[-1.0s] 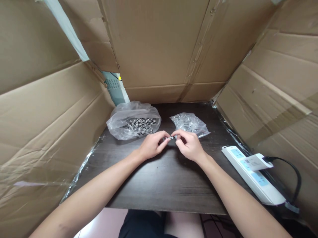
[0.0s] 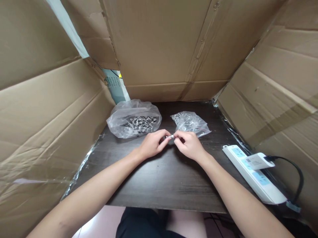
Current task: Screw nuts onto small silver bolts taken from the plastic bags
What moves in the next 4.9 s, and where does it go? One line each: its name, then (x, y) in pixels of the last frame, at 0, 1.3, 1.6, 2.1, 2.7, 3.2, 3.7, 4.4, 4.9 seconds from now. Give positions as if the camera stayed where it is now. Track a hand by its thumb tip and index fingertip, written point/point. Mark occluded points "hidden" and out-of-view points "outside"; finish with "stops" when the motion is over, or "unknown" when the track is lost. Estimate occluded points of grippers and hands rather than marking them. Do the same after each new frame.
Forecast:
right hand: (176, 138)/(174, 142) (171, 139)/(169, 136) (173, 139)/(171, 135) (174, 137)/(173, 133) (171, 137)/(169, 134) (172, 138)/(168, 134) (172, 136)/(173, 142) (172, 134)/(178, 145) (172, 140)/(171, 139)

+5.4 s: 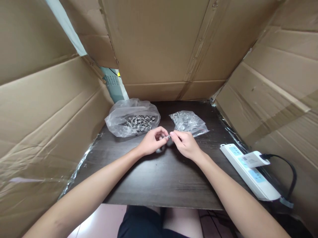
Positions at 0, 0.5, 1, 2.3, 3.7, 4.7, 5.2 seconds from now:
right hand: (171, 133)/(177, 143) (172, 139)/(170, 137) (171, 139)/(170, 138) (170, 139)/(169, 139) (172, 139)/(169, 137) (172, 134)/(171, 136) (171, 133)/(176, 141)

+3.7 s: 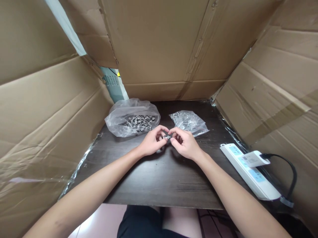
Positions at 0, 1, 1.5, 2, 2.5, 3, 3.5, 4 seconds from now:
right hand: (172, 139)/(169, 137) (172, 133)/(171, 136) (171, 132)/(176, 140) (174, 138)/(170, 136) (176, 137)/(172, 130) (174, 134)/(171, 134) (170, 135)/(169, 137) (172, 137)/(173, 141)

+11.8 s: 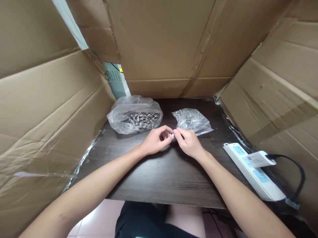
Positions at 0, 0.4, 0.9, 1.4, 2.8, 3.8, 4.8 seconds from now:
right hand: (174, 131)/(180, 140) (173, 132)/(172, 135) (173, 133)/(174, 137) (173, 133)/(174, 138) (173, 133)/(176, 141) (173, 135)/(178, 141) (173, 133)/(179, 141)

